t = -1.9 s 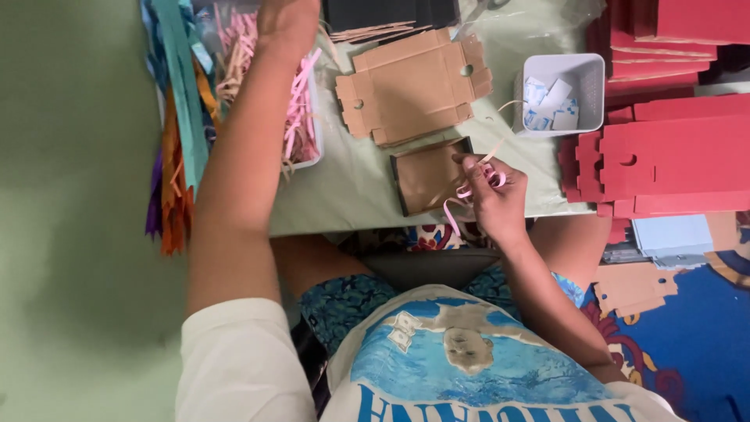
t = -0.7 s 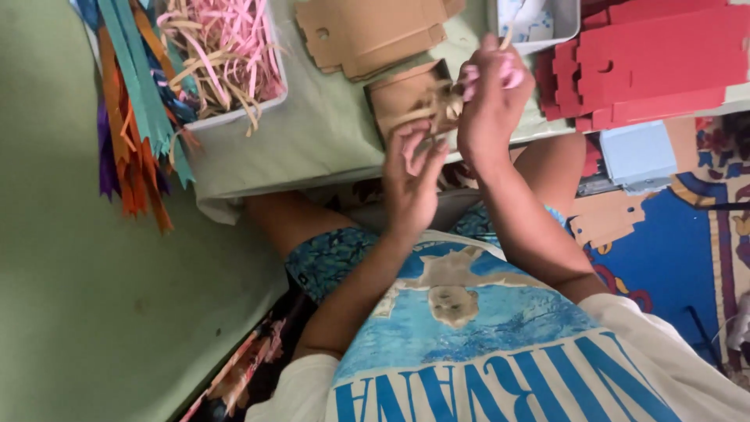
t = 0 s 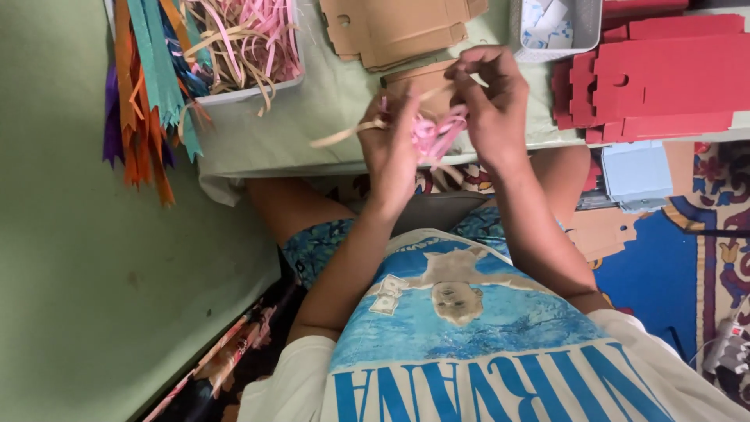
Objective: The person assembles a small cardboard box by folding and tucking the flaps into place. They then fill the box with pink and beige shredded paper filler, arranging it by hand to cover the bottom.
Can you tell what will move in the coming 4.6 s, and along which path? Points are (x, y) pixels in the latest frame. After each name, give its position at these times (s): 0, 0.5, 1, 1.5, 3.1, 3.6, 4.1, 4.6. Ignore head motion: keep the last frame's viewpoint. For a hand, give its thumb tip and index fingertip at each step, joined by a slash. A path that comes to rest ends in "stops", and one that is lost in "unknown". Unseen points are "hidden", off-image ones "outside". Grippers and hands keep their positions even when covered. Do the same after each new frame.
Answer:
bunch of pink and beige shredded paper: (429, 129) (429, 107) (436, 85) (480, 60) (566, 13) (501, 81) (445, 69) (431, 76)
left hand: (415, 92)/(415, 103) (443, 107)/(435, 84) (414, 71)/(415, 63) (455, 105)/(454, 70) unknown
right hand: (459, 73)/(466, 60) (450, 76)/(451, 96) (447, 63)/(471, 66) (461, 67)/(457, 58) (533, 27)/(537, 34) (503, 52)/(488, 76) (438, 85)/(439, 76) (446, 103)/(439, 112)

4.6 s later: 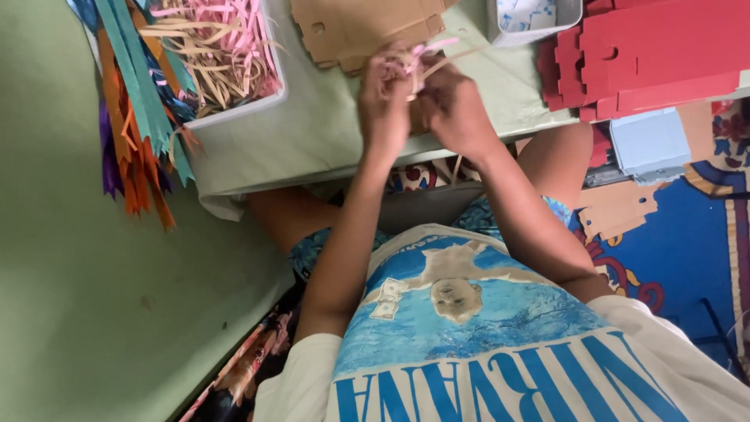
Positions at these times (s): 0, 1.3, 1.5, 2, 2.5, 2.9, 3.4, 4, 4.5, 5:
bunch of pink and beige shredded paper: (408, 68) (405, 83) (402, 89) (417, 89) (399, 92) (404, 91) (401, 90) (390, 84) (390, 80) (407, 82)
left hand: (405, 74)/(405, 60) (407, 94)/(390, 52) (388, 102)/(391, 68) (405, 109)/(406, 77) (383, 99)/(371, 73) (384, 128)/(376, 108) (391, 113)/(403, 87) (403, 114)/(404, 110) (401, 110)/(396, 104) (416, 87)/(378, 70)
right hand: (426, 93)/(419, 104) (427, 80)/(410, 63) (413, 85)/(399, 81) (427, 103)/(436, 73) (407, 106)/(407, 76) (439, 81)/(455, 46) (399, 113)/(399, 107) (400, 95)/(379, 77) (401, 94)/(384, 64) (413, 112)/(415, 100)

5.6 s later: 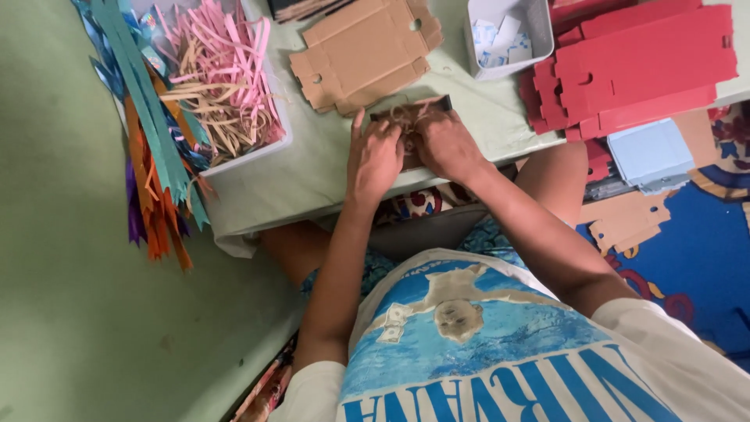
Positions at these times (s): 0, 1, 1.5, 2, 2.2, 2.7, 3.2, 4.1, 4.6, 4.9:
small black and brown cardboard box: (412, 132) (412, 132) (412, 132) (412, 132) (412, 132) (412, 132) (412, 132) (412, 132) (412, 132) (367, 144)
bunch of pink and beige shredded paper: (409, 123) (418, 121) (410, 134) (418, 122) (418, 121) (422, 116) (417, 132) (411, 142) (418, 130) (417, 128)
left hand: (399, 138)/(398, 131) (399, 158)/(406, 131) (405, 153)/(399, 123) (396, 155)/(403, 126) (404, 148)/(412, 133) (404, 140)/(411, 130) (408, 149)/(388, 115) (416, 169)/(392, 136) (378, 146)/(374, 130) (398, 136)/(400, 130)
right hand: (414, 134)/(413, 132) (412, 150)/(405, 117) (418, 139)/(413, 110) (416, 156)/(404, 143) (423, 148)/(414, 142) (422, 137)/(419, 131) (421, 136)/(431, 82) (413, 160)/(415, 113) (375, 194)/(380, 144) (379, 183)/(383, 160)

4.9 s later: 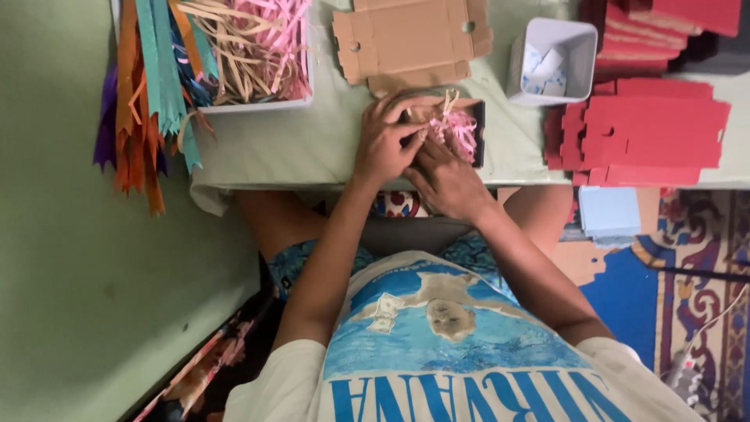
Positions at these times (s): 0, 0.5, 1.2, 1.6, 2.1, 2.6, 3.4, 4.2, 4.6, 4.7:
small black and brown cardboard box: (441, 131) (440, 135) (440, 151) (442, 147) (447, 148) (444, 147) (440, 141) (445, 140) stops
bunch of pink and beige shredded paper: (449, 130) (449, 129) (445, 138) (433, 145) (449, 138) (446, 138) (437, 146) (444, 134) (456, 143) (457, 142)
left hand: (426, 132)/(430, 127) (410, 137)/(416, 103) (408, 140)/(409, 115) (400, 140)/(384, 138) (418, 148)/(414, 143) (424, 163)/(417, 144) (426, 163)/(430, 137) (429, 156)/(439, 119) (435, 179)/(442, 128) (442, 168)/(443, 117)
right hand: (399, 174)/(405, 153) (415, 153)/(414, 139) (405, 160)/(406, 132) (425, 145)/(430, 131) (424, 160)/(421, 143) (422, 155)/(411, 140) (435, 161)/(430, 140) (444, 144)/(434, 130) (465, 154)/(461, 118) (469, 149)/(466, 113)

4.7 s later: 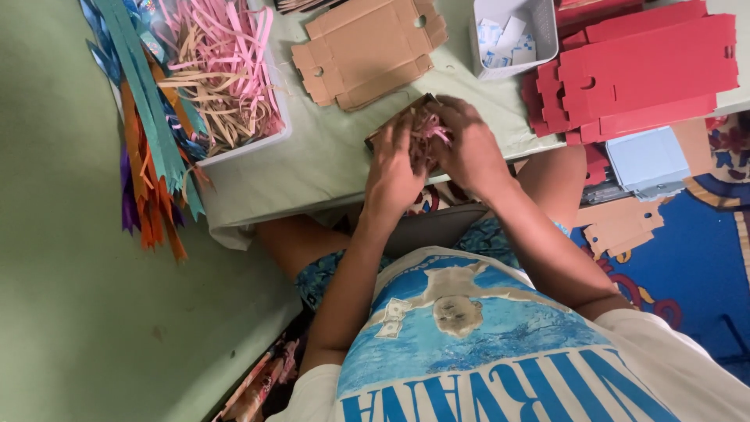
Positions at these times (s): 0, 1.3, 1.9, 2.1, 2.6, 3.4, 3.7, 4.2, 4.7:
bunch of pink and beige shredded paper: (427, 135) (422, 133) (422, 131) (423, 130) (424, 131) (414, 132) (409, 134) (404, 145) (414, 139)
left hand: (420, 163)/(407, 115) (392, 156)/(389, 160) (381, 147)/(379, 133) (383, 155)/(379, 157) (394, 158)/(392, 153) (411, 171)/(411, 144) (406, 157)/(408, 146) (349, 182)/(329, 163) (365, 166)/(362, 155)
right hand: (438, 139)/(426, 107) (404, 163)/(394, 156) (397, 160)/(392, 155) (398, 161)/(395, 156) (403, 177)/(387, 152) (418, 164)/(412, 131) (414, 148)/(403, 129) (419, 150)/(415, 140) (392, 180)/(394, 168)

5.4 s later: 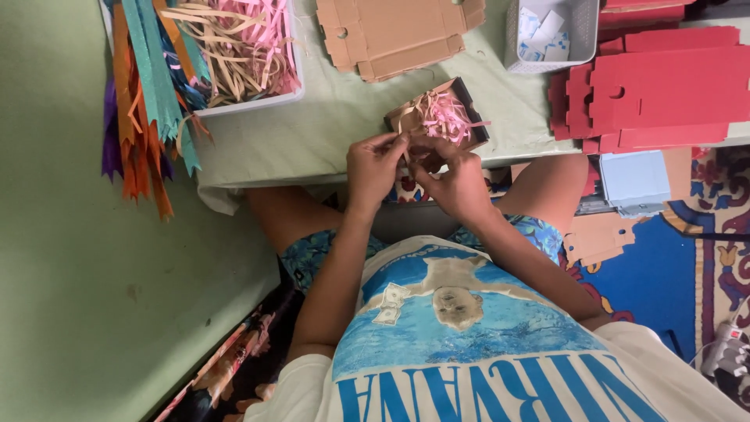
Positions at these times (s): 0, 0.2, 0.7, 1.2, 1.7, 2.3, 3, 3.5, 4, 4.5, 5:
left hand: (407, 135)/(404, 135) (411, 140)/(408, 134) (415, 139)/(407, 136) (413, 130)/(410, 111) (413, 140)/(417, 139) (406, 137)/(415, 117) (409, 133)/(415, 122) (428, 142)/(424, 111) (425, 146)/(418, 116) (424, 170)/(420, 164) (419, 162)/(412, 161)
right hand: (406, 165)/(410, 142) (414, 168)/(414, 149) (427, 152)/(422, 145) (438, 148)/(435, 145) (437, 147)/(432, 138) (422, 140)/(417, 136) (430, 137)/(426, 124) (435, 136)/(440, 97) (444, 145)/(447, 118) (461, 150)/(469, 141) (451, 159)/(463, 155)

